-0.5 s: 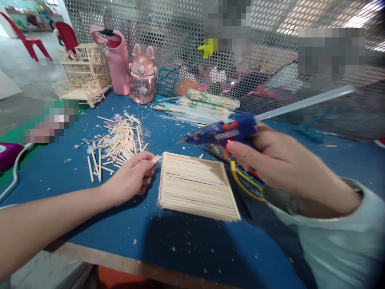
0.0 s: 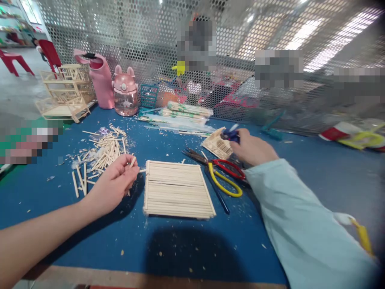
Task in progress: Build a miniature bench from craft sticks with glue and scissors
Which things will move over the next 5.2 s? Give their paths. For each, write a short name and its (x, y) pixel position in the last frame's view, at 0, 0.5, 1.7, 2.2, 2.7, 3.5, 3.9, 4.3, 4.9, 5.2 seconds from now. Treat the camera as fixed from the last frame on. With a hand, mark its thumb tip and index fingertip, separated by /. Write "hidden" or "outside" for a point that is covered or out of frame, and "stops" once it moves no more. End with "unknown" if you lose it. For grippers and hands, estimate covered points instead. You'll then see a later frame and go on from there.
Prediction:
blue hot glue gun: (232, 136) (224, 148) stops
short wooden stick: (142, 170) (150, 171) (151, 154) (151, 154) stops
short wooden stick: (132, 163) (131, 168) (140, 173) (139, 177) (139, 177) (133, 165) (132, 163) (123, 117) (215, 135) (210, 165)
left hand: (143, 165)/(134, 169) (145, 168)/(130, 172) (148, 172)/(142, 184) (150, 176)/(145, 184) (150, 175)/(145, 184) (140, 164)/(136, 172) (140, 165)/(140, 168) (129, 111)/(137, 125) (149, 138)/(146, 97) (145, 147)/(147, 138)
right hand: (231, 138)/(234, 135) (143, 179)/(142, 177) (150, 155)/(149, 161) (149, 155)/(150, 162) (150, 155)/(150, 162) (159, 148)/(146, 151) (159, 149)/(145, 151) (162, 143)/(149, 128) (212, 133)/(203, 138) (198, 160)/(194, 163)

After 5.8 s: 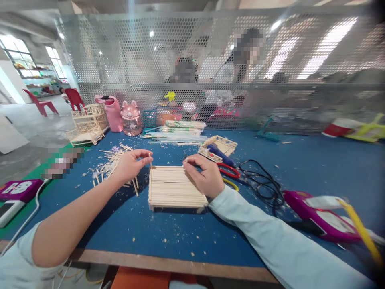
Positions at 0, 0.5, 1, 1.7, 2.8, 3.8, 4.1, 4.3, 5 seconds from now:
left hand: (152, 158)/(152, 155) (151, 158)/(151, 157) (151, 158)/(151, 157) (151, 158)/(151, 155) (150, 161)/(152, 161) (144, 162)/(147, 161) (149, 166)/(148, 159) (154, 174)/(153, 164) (154, 173)/(155, 166)
right hand: (184, 162)/(184, 166) (184, 164)/(184, 167) (183, 164)/(183, 167) (184, 164)/(183, 167) (185, 164)/(184, 167) (194, 157)/(194, 160) (192, 159)/(192, 162) (189, 162)/(189, 165) (188, 163)/(188, 166)

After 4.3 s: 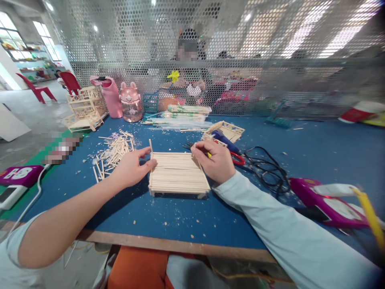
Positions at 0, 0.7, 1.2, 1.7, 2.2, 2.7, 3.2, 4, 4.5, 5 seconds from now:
left hand: (155, 161)/(155, 151) (155, 160)/(157, 153) (150, 151)/(152, 146) (153, 149)/(155, 148) (153, 149)/(156, 149) (154, 151)/(155, 143) (156, 160)/(155, 150) stops
right hand: (192, 148)/(192, 151) (192, 149)/(191, 152) (191, 149)/(190, 153) (190, 150)/(189, 152) (189, 150)/(188, 153) (189, 150)/(189, 153) (189, 147)/(191, 153) (189, 148)/(191, 149) (187, 152)/(188, 152) (171, 141)/(164, 135)

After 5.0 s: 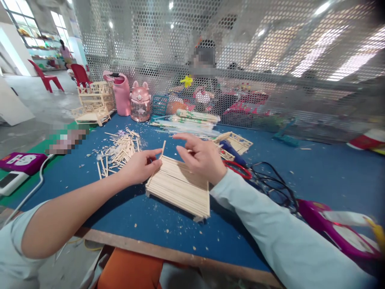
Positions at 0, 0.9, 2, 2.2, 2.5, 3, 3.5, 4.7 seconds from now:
craft stick bench base: (180, 186) (181, 187) (181, 187) (181, 187) (181, 187) (179, 187) (184, 188) (177, 178)
short wooden stick: (164, 148) (165, 148) (167, 152) (166, 152) (166, 150) (164, 148) (189, 148) (196, 148)
short wooden stick: hidden hidden (186, 157) (185, 157) (205, 144) hidden hidden hidden
left hand: (162, 162)/(163, 151) (161, 160)/(165, 155) (161, 157)/(165, 152) (161, 150)/(166, 148) (153, 148)/(158, 144) (155, 168)/(150, 170) (165, 163)/(164, 168) (168, 152)/(167, 157)
right hand: (182, 147)/(174, 139) (175, 151)/(163, 142) (178, 152)/(165, 142) (176, 152)/(163, 143) (193, 137)/(188, 119) (208, 162)/(199, 168) (209, 182)/(218, 197) (195, 150)/(191, 154)

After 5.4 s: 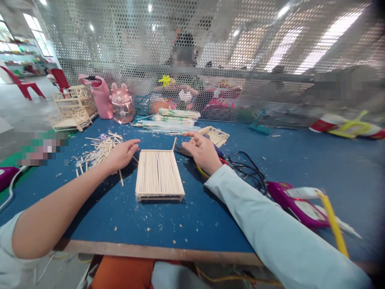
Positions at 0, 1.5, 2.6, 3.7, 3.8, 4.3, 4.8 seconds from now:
blue hot glue gun: (215, 147) (215, 147) (215, 147) (215, 147) (215, 147) (207, 140) (209, 146)
craft stick bench base: (159, 173) (147, 173) (154, 171) stops
left hand: (139, 146)/(143, 145) (144, 154)/(144, 152) (132, 143)/(127, 137) (169, 193)/(169, 187) (167, 193)/(171, 189) (141, 163)/(147, 165) (155, 186)/(149, 179)
right hand: (182, 143)/(181, 137) (180, 153)/(178, 151) unknown

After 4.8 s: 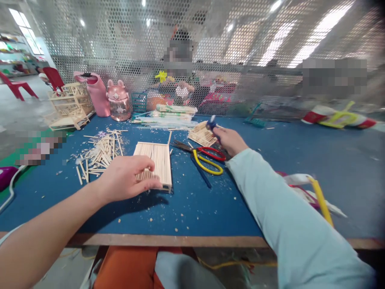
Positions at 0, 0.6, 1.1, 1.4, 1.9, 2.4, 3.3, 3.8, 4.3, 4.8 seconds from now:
blue hot glue gun: (207, 140) (213, 153) (203, 160) (203, 161) (204, 160) (206, 159) (211, 135) (206, 144) stops
short wooden stick: hidden hidden hidden hidden hidden hidden (149, 161) (161, 174) (174, 172) (172, 174)
left hand: (156, 179)/(150, 173) (153, 179)/(148, 182) (153, 179)/(148, 182) (153, 180)/(149, 182) (136, 156)/(145, 160) (139, 153)/(146, 157) (145, 157)/(151, 156) (165, 177)/(166, 174) (157, 180)/(158, 177) (156, 179)/(157, 180)

